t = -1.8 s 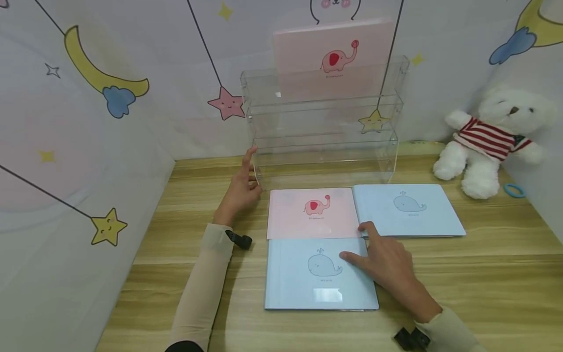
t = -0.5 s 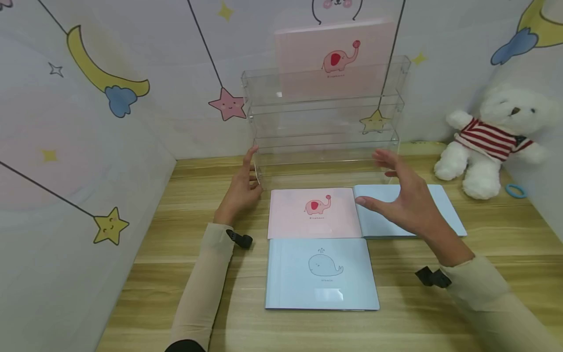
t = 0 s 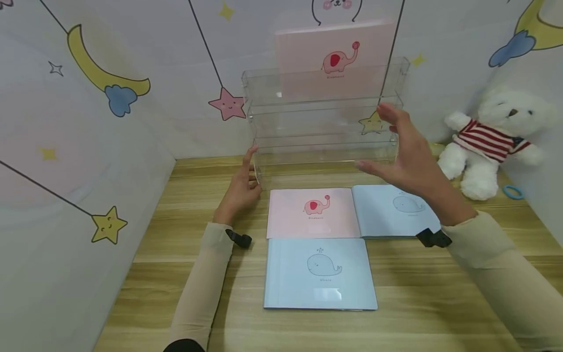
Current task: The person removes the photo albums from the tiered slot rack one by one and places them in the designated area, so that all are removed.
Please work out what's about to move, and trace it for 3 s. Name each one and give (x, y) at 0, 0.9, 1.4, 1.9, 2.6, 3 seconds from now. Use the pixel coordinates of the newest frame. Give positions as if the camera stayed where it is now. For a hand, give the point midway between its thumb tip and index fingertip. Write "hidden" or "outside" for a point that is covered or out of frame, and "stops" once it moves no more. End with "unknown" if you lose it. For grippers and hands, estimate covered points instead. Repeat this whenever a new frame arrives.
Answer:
right hand: (359, 138) (372, 71) (370, 53) (366, 40) (360, 36) (358, 35)

